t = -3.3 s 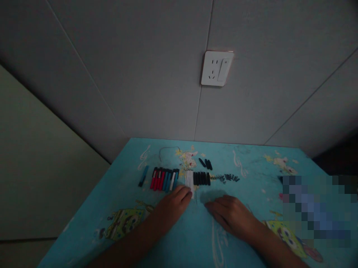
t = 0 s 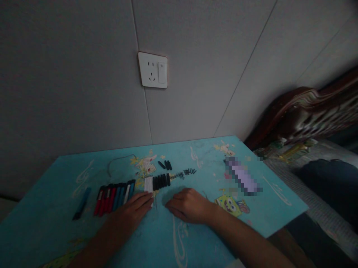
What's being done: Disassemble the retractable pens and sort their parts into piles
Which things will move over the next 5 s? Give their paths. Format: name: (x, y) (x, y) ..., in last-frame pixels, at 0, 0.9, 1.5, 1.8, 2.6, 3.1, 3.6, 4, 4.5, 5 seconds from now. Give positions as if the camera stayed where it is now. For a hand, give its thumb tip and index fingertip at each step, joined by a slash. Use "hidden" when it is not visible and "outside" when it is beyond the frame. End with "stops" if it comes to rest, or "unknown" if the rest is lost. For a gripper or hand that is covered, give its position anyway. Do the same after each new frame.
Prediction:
left hand: (146, 208)/(155, 201) (147, 216)/(154, 203) (151, 216)/(155, 201) (151, 216)/(155, 203) (147, 212)/(156, 203) stops

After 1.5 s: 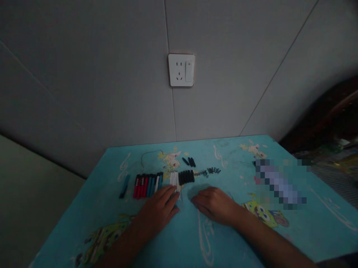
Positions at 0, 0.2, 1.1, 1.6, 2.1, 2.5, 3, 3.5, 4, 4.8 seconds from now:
left hand: (178, 208)/(180, 195) (178, 208)/(180, 196) (173, 204)/(181, 196) (174, 202)/(182, 196) (178, 203)/(182, 198) (177, 203)/(182, 199) (176, 206)/(180, 194) (176, 203)/(181, 196) (179, 207)/(181, 198) (182, 215)/(184, 202)

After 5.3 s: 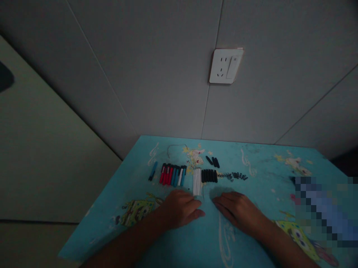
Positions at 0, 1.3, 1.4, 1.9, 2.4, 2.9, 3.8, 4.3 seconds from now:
blue pen with black clip: (183, 176) (193, 180) (196, 183) (203, 209) (207, 204) (208, 199) (204, 188) (203, 191)
left hand: (201, 210)/(198, 205) (188, 184)/(188, 183) (190, 185)/(191, 183) (201, 211)/(207, 206) (198, 206)/(203, 201) (200, 201)/(203, 199) (197, 195)/(199, 193) (196, 196)/(198, 194)
right hand: (219, 205)/(214, 204) (219, 206)/(213, 204) (219, 206)/(213, 204) (212, 214)/(207, 202) (215, 208)/(213, 206) (219, 205)/(218, 201) (200, 155)/(199, 155) (222, 182)/(220, 178)

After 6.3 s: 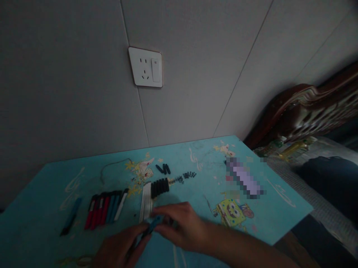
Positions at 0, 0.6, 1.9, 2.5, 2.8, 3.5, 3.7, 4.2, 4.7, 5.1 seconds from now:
blue pen with black clip: (150, 229) (169, 217) (167, 226) (167, 226) (166, 226) (165, 228) (165, 227) (159, 230) (159, 232) (155, 231)
thin white ink refill: hidden hidden (140, 203) (140, 205) (141, 208) (140, 211) (136, 209) (124, 217) (127, 218) (137, 225)
left hand: (147, 242)/(147, 231) (142, 218)/(148, 208) (136, 219)/(135, 222) (134, 218)/(133, 220) (132, 218)/(132, 220) (131, 219)/(131, 223) (131, 216)/(131, 223) (121, 209)/(124, 211) (127, 214)/(129, 215) (141, 227)/(143, 232)
right hand: (157, 233)/(152, 216) (166, 221)/(162, 216) (160, 234)/(154, 230) (160, 234)/(154, 229) (159, 233)/(154, 228) (157, 236)/(153, 231) (157, 235)/(154, 230) (155, 238)/(153, 237) (154, 238)/(151, 236) (154, 238)/(150, 239)

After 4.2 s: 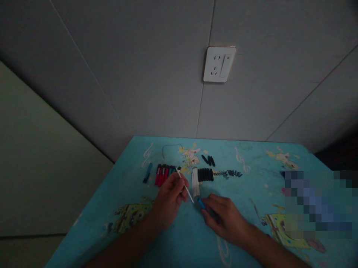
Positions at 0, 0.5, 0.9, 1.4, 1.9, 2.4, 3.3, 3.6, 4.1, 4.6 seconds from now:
blue pen with black clip: (207, 208) (206, 210) (205, 208) (199, 201) (188, 206) (184, 211) (194, 221) (194, 205) (205, 191) (212, 202)
thin white ink refill: (185, 186) (187, 187) (193, 196) (188, 187) (193, 181) (192, 185) (213, 196) (219, 192) (221, 197) (230, 203)
left hand: (184, 179)/(184, 182) (187, 184)/(187, 186) (196, 198)/(197, 203) (195, 198)/(197, 194) (191, 187)/(195, 187) (191, 188)/(192, 199) (206, 209)/(210, 212) (190, 185)/(193, 186) (192, 190)/(191, 188) (210, 212)/(212, 219)
right hand: (203, 213)/(201, 212) (203, 213)/(200, 210) (204, 212)/(200, 211) (204, 210)/(197, 206) (243, 177)/(241, 176) (241, 177)/(240, 177) (219, 191)/(215, 195) (229, 184)/(224, 189) (214, 197)/(210, 199) (217, 204)/(213, 197)

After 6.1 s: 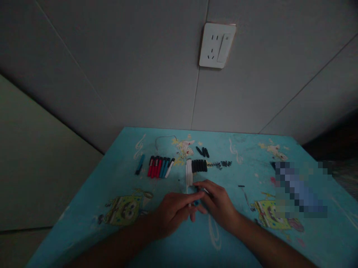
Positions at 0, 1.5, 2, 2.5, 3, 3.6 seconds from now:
blue pen with black clip: (199, 198) (201, 200) (197, 185) (199, 183) (197, 183) (194, 187)
left hand: (193, 209)/(205, 195) (195, 209)/(206, 193) (185, 184)/(178, 181) (180, 177)/(184, 173) (181, 181)/(186, 178) (178, 187)/(186, 181)
right hand: (199, 194)/(193, 186) (198, 198)/(192, 192) (201, 191)/(199, 190) (203, 188)/(201, 186) (202, 189)/(201, 188) (202, 195)/(199, 194)

